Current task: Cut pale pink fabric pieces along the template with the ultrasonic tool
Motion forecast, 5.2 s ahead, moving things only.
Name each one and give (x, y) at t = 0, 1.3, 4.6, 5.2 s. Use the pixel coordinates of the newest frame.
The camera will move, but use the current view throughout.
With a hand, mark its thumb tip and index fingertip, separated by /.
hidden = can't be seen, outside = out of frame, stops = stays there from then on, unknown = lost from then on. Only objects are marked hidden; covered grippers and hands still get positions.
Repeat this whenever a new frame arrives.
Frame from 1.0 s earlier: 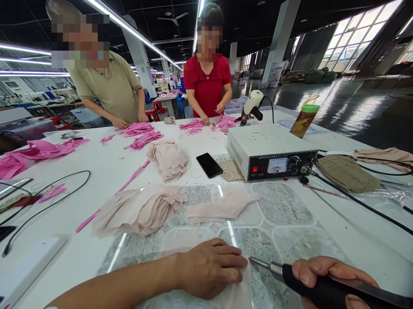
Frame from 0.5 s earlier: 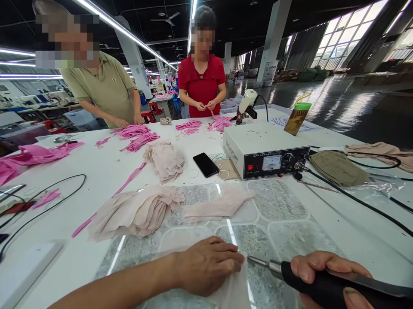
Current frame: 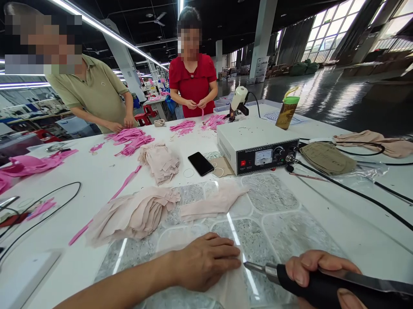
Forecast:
black ultrasonic cutting tool with metal tip: (332, 288) (321, 270) (337, 308) outside
left hand: (227, 273)/(241, 266) (229, 274)/(241, 271) (224, 264)/(235, 262) (222, 267)/(233, 267)
right hand: (343, 281)/(326, 271) (318, 255)/(311, 251) (356, 298)/(334, 288) (344, 302)/(322, 286)

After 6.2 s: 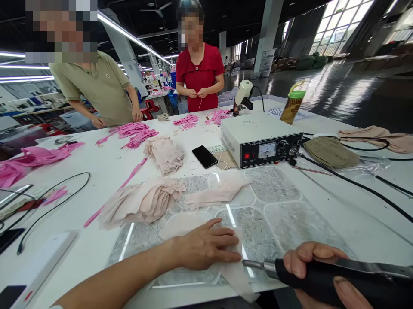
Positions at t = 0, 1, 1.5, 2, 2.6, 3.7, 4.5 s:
black ultrasonic cutting tool with metal tip: (336, 281) hidden hidden (328, 274) (343, 275) (339, 270) (335, 264)
left hand: (226, 256)/(238, 259) (229, 258)/(238, 264) (229, 258)/(238, 262) (221, 244)/(235, 253) (225, 271)/(239, 260) (232, 277)/(241, 268) (224, 259)/(234, 255)

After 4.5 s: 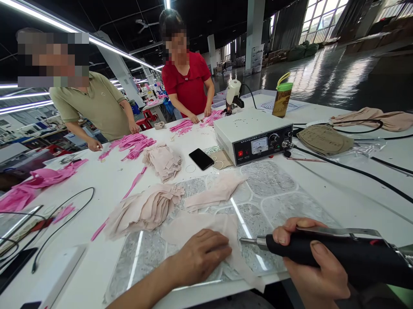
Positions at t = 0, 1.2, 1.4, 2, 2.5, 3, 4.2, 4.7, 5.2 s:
sheer pale pink fabric piece: (210, 239) (212, 243) (211, 245) (210, 246) (206, 248) (205, 246) (207, 247) (210, 245) (211, 241)
left hand: (223, 257)/(233, 253) (223, 226)/(222, 225) (222, 228)/(222, 226) (219, 237)/(221, 234) (218, 249)/(223, 255) (212, 253)/(215, 257) (220, 237)/(226, 228) (231, 251)/(236, 245) (231, 245)/(237, 238)

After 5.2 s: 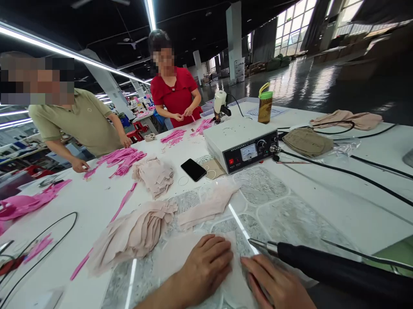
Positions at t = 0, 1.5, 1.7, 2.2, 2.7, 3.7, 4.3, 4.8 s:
black ultrasonic cutting tool with metal tip: (332, 269) (332, 269) (332, 269) (332, 269) (337, 265) (308, 261) (321, 263) (322, 261)
left hand: (230, 266)/(236, 257) (230, 274)/(238, 264) (231, 274)/(239, 265) (232, 276)/(239, 267) (233, 275)/(240, 267) (234, 277)/(240, 270) (233, 277)/(237, 269) (231, 278)/(237, 273)
right hand: (255, 274)/(239, 263) (253, 251)/(233, 237) (254, 253)/(233, 237) (267, 279)/(256, 272) (316, 248)/(310, 232) (290, 243)/(281, 243) (303, 249)/(292, 247) (291, 248)/(283, 244)

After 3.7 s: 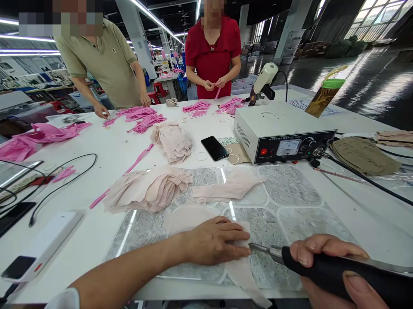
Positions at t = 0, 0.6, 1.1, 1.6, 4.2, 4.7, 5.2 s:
black ultrasonic cutting tool with metal tip: (336, 275) (357, 285) (365, 286) (362, 293) hidden (352, 294) (345, 274)
sheer pale pink fabric piece: (218, 242) (217, 241) (216, 240) (217, 243) (211, 239) (209, 237) (209, 236)
left hand: (243, 258)/(247, 254) (241, 257)/(245, 252) (241, 259)/(243, 255) (240, 259)/(244, 254) (230, 273)/(237, 266) stops
right hand: (350, 261)/(330, 255) (367, 274)/(345, 264) (347, 266)/(333, 257) (356, 276)/(336, 269) unknown

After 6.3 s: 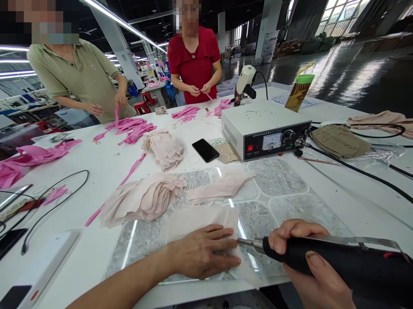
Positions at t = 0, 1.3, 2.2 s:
black ultrasonic cutting tool with metal tip: (326, 259) (330, 269) (335, 277)
right hand: (312, 247)/(298, 238) (310, 251)/(301, 254) (321, 263)/(312, 265)

